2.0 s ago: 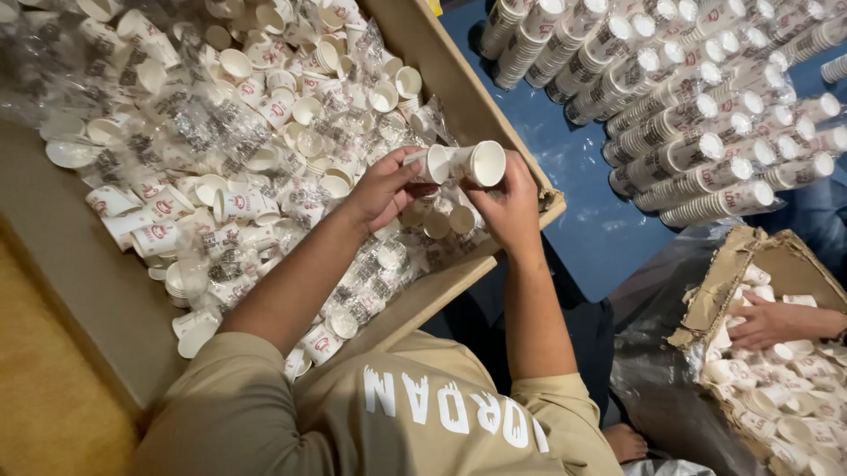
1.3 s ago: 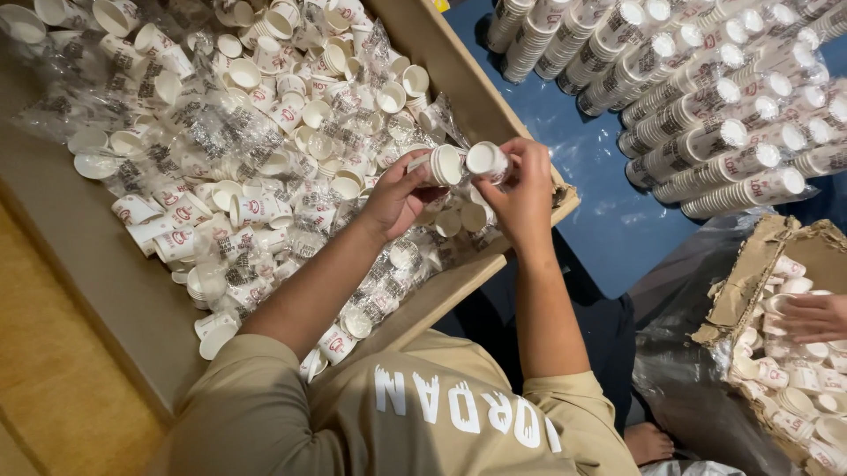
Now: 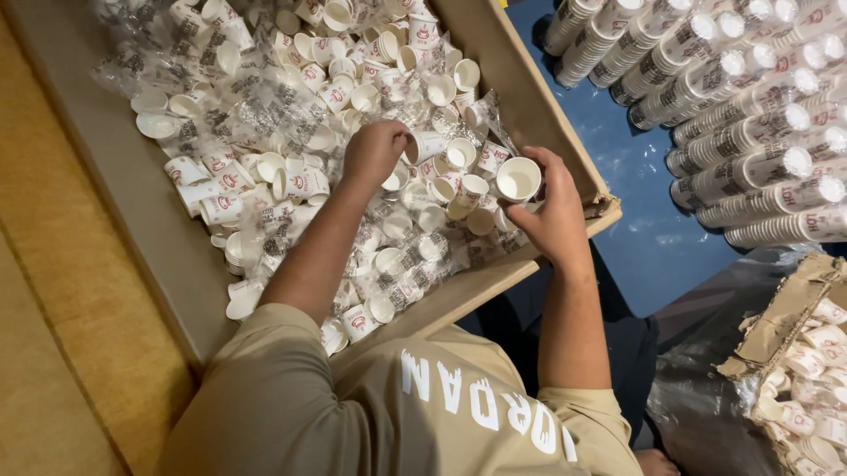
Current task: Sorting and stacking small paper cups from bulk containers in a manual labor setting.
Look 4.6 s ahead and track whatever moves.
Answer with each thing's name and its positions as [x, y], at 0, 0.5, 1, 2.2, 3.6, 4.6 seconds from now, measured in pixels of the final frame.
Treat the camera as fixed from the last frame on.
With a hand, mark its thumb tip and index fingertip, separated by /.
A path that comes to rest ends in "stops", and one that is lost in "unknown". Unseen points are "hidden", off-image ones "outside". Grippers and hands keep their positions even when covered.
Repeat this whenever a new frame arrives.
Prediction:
stack of white paper cups: [517, 180] [498, 191] [534, 169] [532, 168] [519, 176] [524, 170]
small white paper cup: [425, 147] [484, 189] hidden hidden hidden hidden
left hand: [406, 141]/[408, 138] [483, 178]/[491, 163] [450, 186]/[456, 160] [471, 132]/[475, 100] [482, 159]/[484, 131] [461, 221]/[463, 192]
right hand: [504, 202]/[524, 152] [493, 221]/[503, 178] [513, 191]/[543, 152] [518, 196]/[546, 158] [507, 202]/[544, 150] [500, 202]/[538, 145]

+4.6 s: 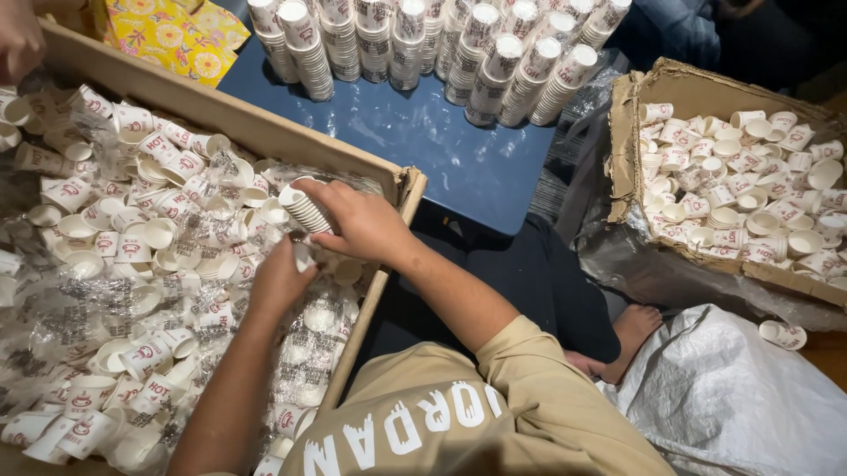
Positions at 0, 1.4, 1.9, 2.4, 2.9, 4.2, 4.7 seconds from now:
stack of white paper cups: [307, 206] [298, 223] [301, 224] [301, 214] [296, 259] [300, 217] [282, 240]
small white paper cup: [303, 255] [270, 214] hidden hidden hidden hidden hidden
left hand: [319, 269]/[304, 244] [248, 225]/[252, 204] [355, 286]/[348, 264] [253, 237]/[256, 211] [289, 252]/[284, 210] [323, 287]/[301, 281] [263, 232]/[243, 199]
right hand: [313, 243]/[298, 181] [320, 262]/[282, 203] [314, 255]/[287, 192] [326, 236]/[299, 176] [330, 270]/[270, 242] [321, 246]/[294, 183] [331, 251]/[276, 218]

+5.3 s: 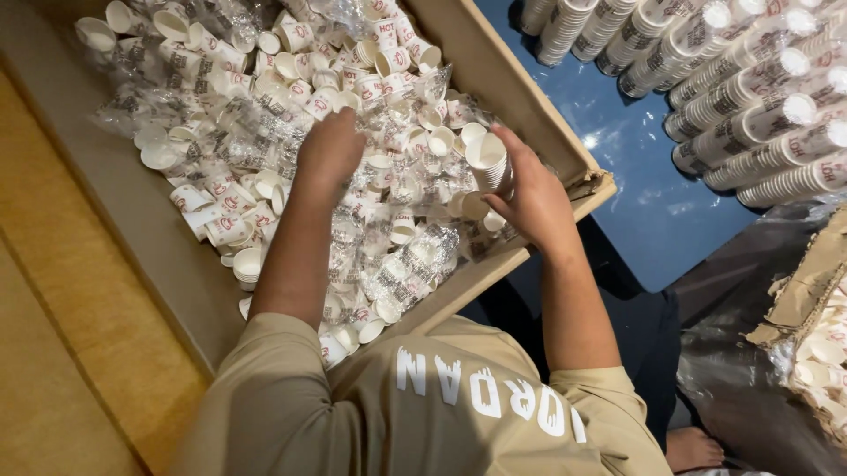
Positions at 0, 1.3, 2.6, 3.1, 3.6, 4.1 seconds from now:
stack of white paper cups: [490, 161] [478, 178] [515, 142] [548, 129] [538, 135] [471, 163]
small white paper cup: hidden hidden hidden [443, 157] [439, 149] [456, 119]
left hand: [369, 138]/[358, 114] [422, 124]/[432, 137] [489, 183]/[459, 113] [433, 162]/[424, 149] [433, 166]/[429, 145] [446, 122]/[438, 124]
right hand: [484, 200]/[498, 124] [489, 220]/[485, 143] [501, 190]/[576, 96] [518, 154]/[631, 106] [510, 165]/[619, 105] [485, 220]/[481, 132]

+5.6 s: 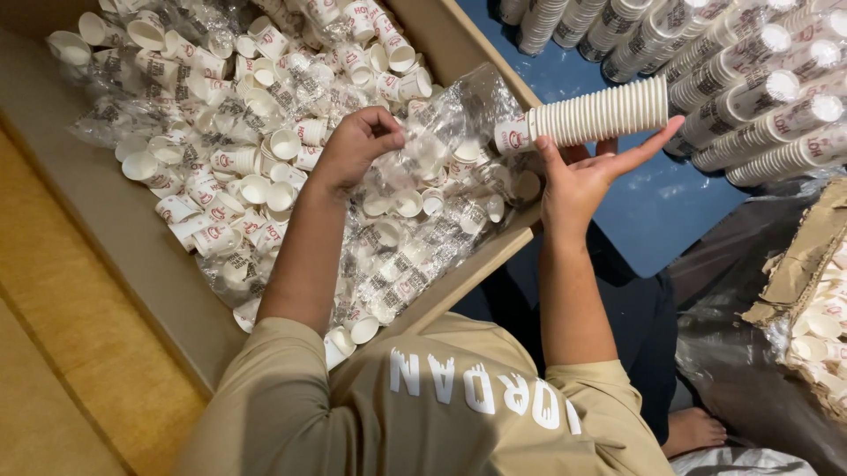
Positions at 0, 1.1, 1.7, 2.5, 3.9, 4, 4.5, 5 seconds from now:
stack of white paper cups: [585, 116] [589, 121] [584, 128] [519, 136] [463, 167] [467, 158] [474, 163] [471, 164]
clear printed plastic sleeve: [450, 126] [452, 156] [466, 155] [467, 201] [453, 215] [454, 214] stops
left hand: [401, 135]/[395, 130] [399, 169]/[391, 161] [419, 169]/[409, 163] [476, 195]/[482, 157] [472, 180]/[466, 110] [475, 174]/[462, 100] [481, 177]/[487, 124] [480, 193]/[480, 126]
right hand: [539, 141]/[670, 130] [542, 144]/[672, 136] [537, 152]/[663, 146] [484, 182]/[587, 114] [474, 182]/[498, 120] [464, 203]/[510, 109] [470, 211]/[500, 115] [470, 203]/[487, 145]

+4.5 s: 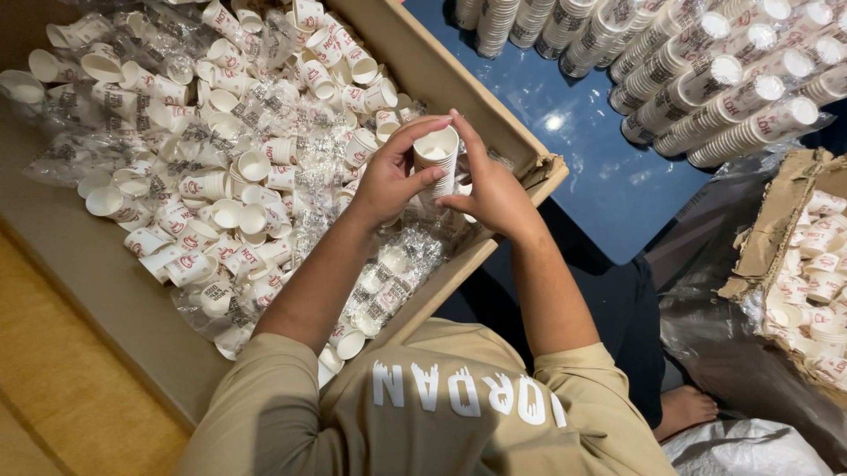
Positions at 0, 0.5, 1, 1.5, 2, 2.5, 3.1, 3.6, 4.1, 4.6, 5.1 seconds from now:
stack of white paper cups: [435, 160] [434, 161] [433, 160] [452, 177] [446, 156] [444, 165] [442, 178] [441, 186] [453, 182] [464, 202] [507, 182]
clear printed plastic sleeve: [426, 216] [429, 213] [436, 206] [444, 207] [463, 186] [463, 186] [442, 187] [442, 192] [452, 186] [466, 204] [504, 182]
left hand: [444, 173]/[443, 121] [446, 190]/[438, 123] [443, 193]/[428, 113] [446, 210]/[456, 138] [439, 162]/[423, 114] [412, 149]/[429, 165] [425, 171]/[419, 164] [428, 179]/[424, 175] [425, 174]/[431, 152] [444, 205]/[435, 198] [427, 220]/[418, 217]
right hand: [438, 208]/[456, 110] [437, 200]/[448, 141] [458, 170]/[456, 160] [471, 162]/[469, 157] [480, 148]/[479, 148] [488, 153]/[484, 144] [461, 168]/[466, 160] [458, 175]/[464, 165] [470, 161]/[476, 147] [471, 177]/[477, 174] [539, 160]/[563, 146]

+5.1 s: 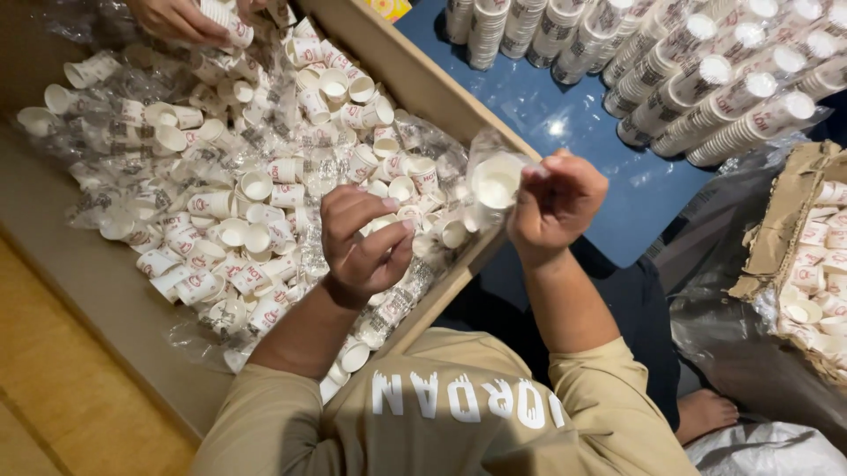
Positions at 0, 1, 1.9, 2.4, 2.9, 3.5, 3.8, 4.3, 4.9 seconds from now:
stack of white paper cups: [494, 185] [430, 242] [452, 261] [456, 252] [406, 226] [412, 225] [386, 238] [396, 234] [614, 76]
clear printed plastic sleeve: [491, 185] [430, 242] [452, 261] [456, 252] [406, 226] [412, 225] [386, 238] [396, 234] [614, 76]
left hand: [417, 225]/[408, 222] [390, 185]/[393, 203] [427, 195]/[432, 198] [419, 167]/[400, 161] [393, 163]/[408, 168] [390, 183]/[416, 181] [378, 173]/[403, 181] [386, 166]/[414, 179] [405, 174]/[421, 183]
right hand: [524, 162]/[546, 147] [450, 208]/[452, 179] [455, 175]/[448, 166] [472, 162]/[481, 130] [413, 223]/[417, 174] [414, 225]/[409, 178] [414, 237]/[406, 180] [425, 225]/[422, 180] [572, 112]/[604, 101]

